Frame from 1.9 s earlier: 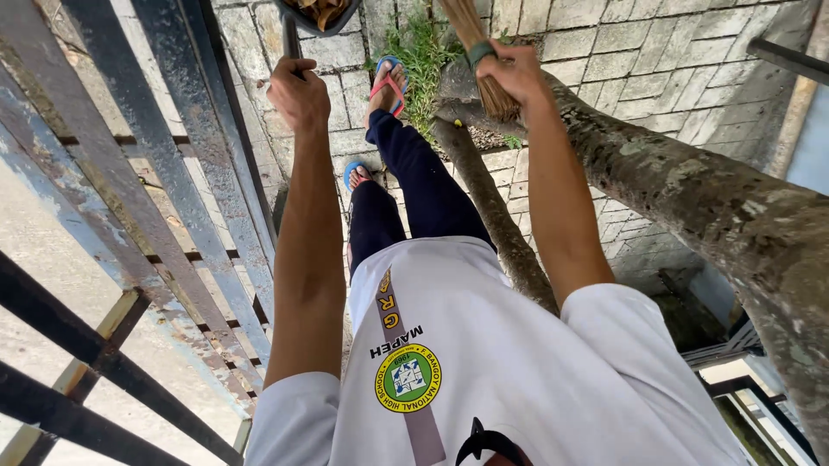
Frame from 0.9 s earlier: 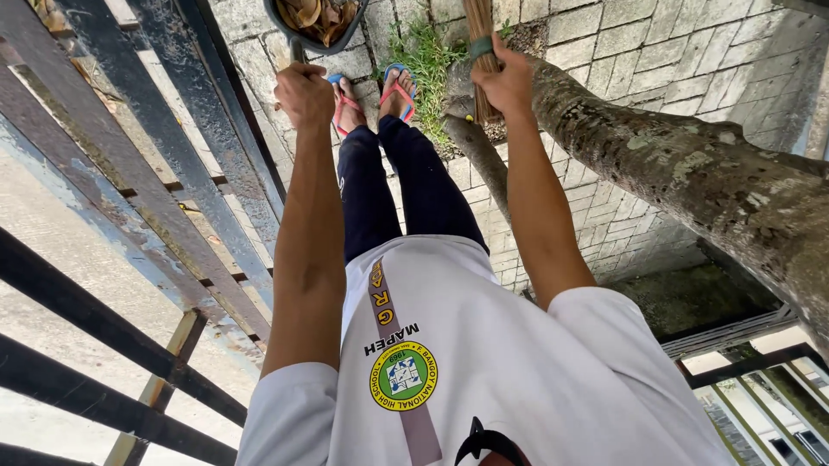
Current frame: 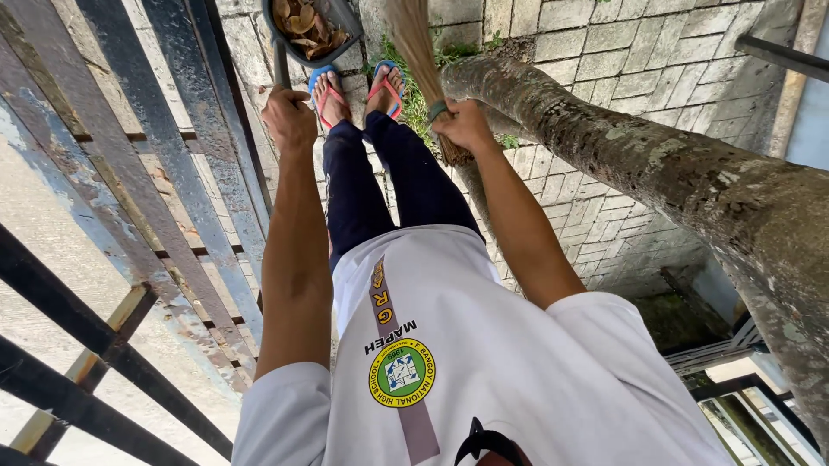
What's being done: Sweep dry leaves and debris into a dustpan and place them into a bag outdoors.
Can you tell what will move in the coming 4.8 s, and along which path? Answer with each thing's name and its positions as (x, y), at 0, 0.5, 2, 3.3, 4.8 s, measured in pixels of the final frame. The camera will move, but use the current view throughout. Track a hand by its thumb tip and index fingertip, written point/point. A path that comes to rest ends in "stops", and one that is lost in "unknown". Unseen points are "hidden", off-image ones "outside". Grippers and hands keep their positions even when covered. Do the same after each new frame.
dark gray long-handled dustpan: (311, 32) (305, 46) outside outside hidden
brown stick broom with green band: (422, 71) (459, 35) (553, 10) outside outside
pile of dry brown leaves: (307, 26) (302, 40) outside outside hidden
left hand: (295, 104)/(305, 98) (296, 134)/(307, 125) (311, 18)/(323, 12) outside unknown
right hand: (437, 124)/(443, 114) (452, 73)/(473, 41) (516, 47)/(531, 43) outside outside

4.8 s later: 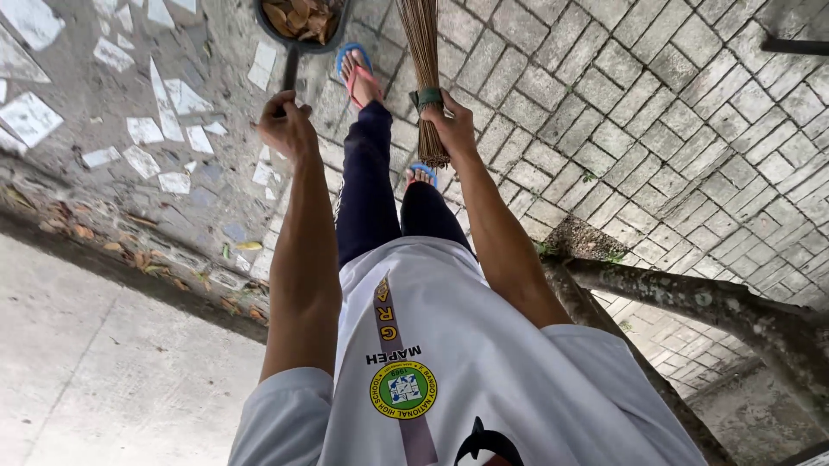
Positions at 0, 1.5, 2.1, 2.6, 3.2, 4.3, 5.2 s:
dark gray long-handled dustpan: (301, 23) outside hidden hidden outside hidden outside
brown stick broom with green band: (424, 62) outside outside outside outside outside outside
pile of dry brown leaves: (301, 17) outside hidden hidden outside hidden hidden
left hand: (286, 104)/(293, 92) outside unknown
right hand: (424, 115)/(438, 89) outside outside outside outside outside outside

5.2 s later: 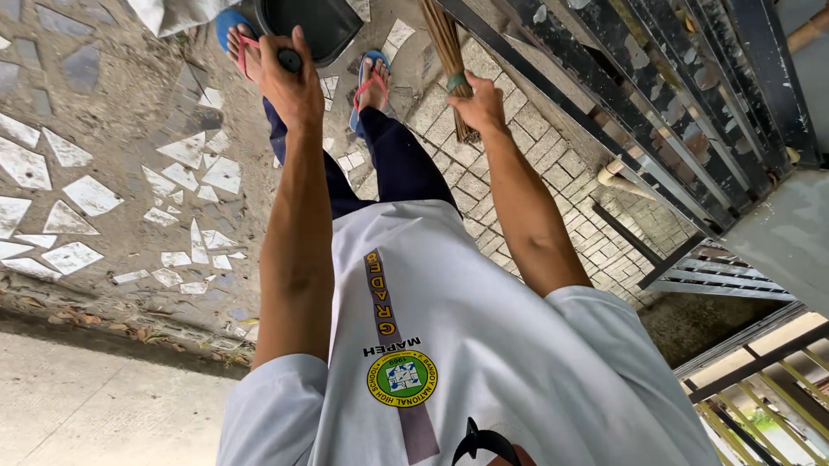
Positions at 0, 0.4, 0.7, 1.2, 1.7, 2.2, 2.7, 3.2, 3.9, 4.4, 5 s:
dark gray long-handled dustpan: (311, 26) (317, 48) (314, 53) (282, 51) (269, 48) (252, 66) (195, 6) outside (175, 6) (307, 80) outside
brown stick broom with green band: (447, 49) (440, 35) (431, 57) (407, 43) (382, 75) (406, 56) outside (335, 6) (359, 25) (387, 67) (414, 48)
single tan dry leaf: hidden hidden hidden hidden (262, 66) (261, 100) (206, 8) hidden hidden hidden hidden
left hand: (297, 29)/(288, 49) (312, 70)/(304, 84) (310, 80)/(300, 87) (273, 102)/(265, 103) (261, 110)/(253, 105) (214, 112)/(204, 117) (103, 11)/(106, 30) outside outside (325, 22)/outside (332, 17)/(344, 5)
right hand: (449, 101)/(466, 72) (432, 57)/(453, 36) (443, 96)/(452, 71) (405, 80)/(418, 54) (424, 138)/(425, 105) (423, 109)/(431, 84) (383, 65)/(395, 23) (362, 79)/(380, 47) (372, 87)/(382, 67) (383, 113)/(394, 104) (437, 56)/(416, 49)

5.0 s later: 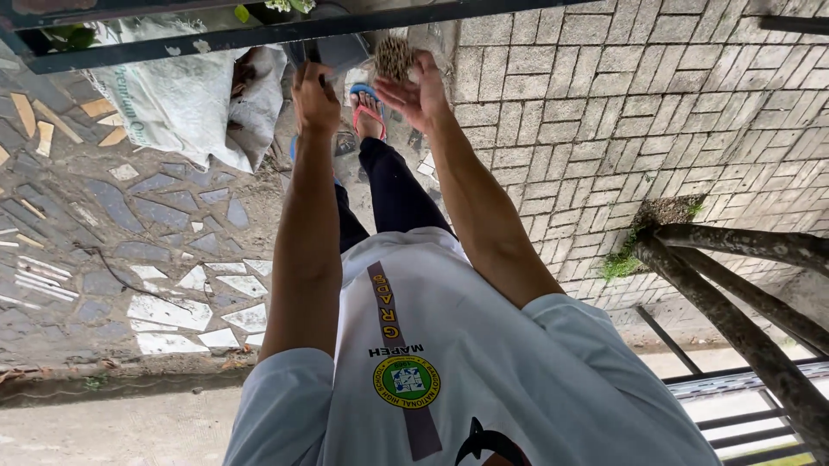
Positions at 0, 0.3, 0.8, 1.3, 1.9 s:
brown stick broom with green band: (395, 60) (402, 44) (402, 44) (402, 44) (374, 85)
left hand: (327, 87)/(329, 71) (333, 73)/(328, 42) (248, 141)/(235, 118) (232, 121)/(210, 95) (268, 113)/(261, 89)
right hand: (414, 53)/(400, 56) (427, 46)/(409, 44) (362, 96)/(376, 78) (280, 88)/(329, 53) (356, 84)/(378, 74)

